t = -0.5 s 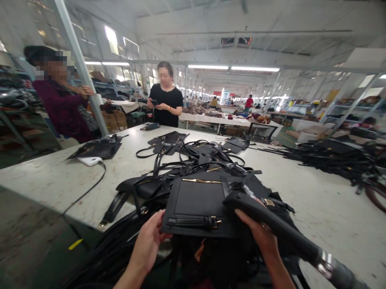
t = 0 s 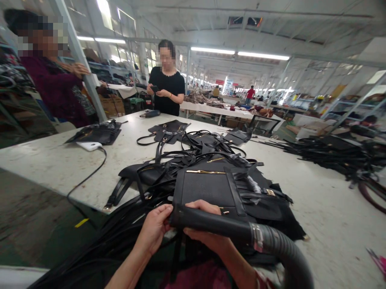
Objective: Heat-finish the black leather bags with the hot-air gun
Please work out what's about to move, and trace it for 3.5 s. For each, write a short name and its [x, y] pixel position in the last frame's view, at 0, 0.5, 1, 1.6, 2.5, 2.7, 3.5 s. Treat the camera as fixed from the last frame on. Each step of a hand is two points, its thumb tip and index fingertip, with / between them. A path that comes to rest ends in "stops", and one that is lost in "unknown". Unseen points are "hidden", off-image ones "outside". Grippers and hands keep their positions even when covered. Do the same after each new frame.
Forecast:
black hot-air gun with hose: [214, 224] [235, 236] [236, 248] [239, 267] [276, 240] [281, 199] [250, 182]
black leather bag with gold zipper: [206, 195] [207, 195] [204, 196] [209, 201] [215, 212] [221, 214] [219, 217]
left hand: [177, 207]/[176, 209] [180, 208]/[178, 211] [182, 208]/[181, 201] [193, 219]/[193, 206] [202, 193]/[198, 186] [202, 197]/[193, 183] [200, 193]/[192, 181]
right hand: [187, 227]/[187, 211] [205, 234]/[205, 219] unknown

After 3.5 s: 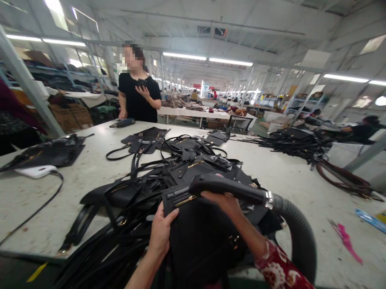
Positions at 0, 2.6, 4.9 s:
black hot-air gun with hose: [229, 188] [295, 231] [216, 160]
black leather bag with gold zipper: [202, 233] [193, 186] hidden
left hand: [181, 208]/[172, 196] [198, 211]/[211, 204] unknown
right hand: [204, 192]/[208, 189] [257, 211]/[258, 206] [202, 165]/[205, 167]

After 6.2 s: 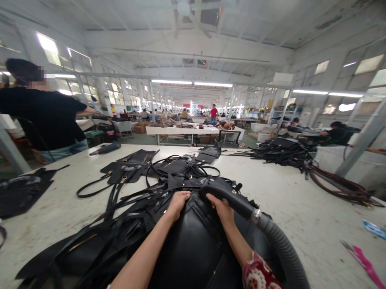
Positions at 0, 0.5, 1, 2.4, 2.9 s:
black hot-air gun with hose: hidden [228, 211] [224, 198] [187, 241] hidden
black leather bag with gold zipper: [196, 241] [194, 253] [188, 257] outside [174, 251]
left hand: [195, 197]/[196, 197] [192, 192]/[194, 197] [188, 195]/[188, 191] [134, 271]/[132, 274] outside

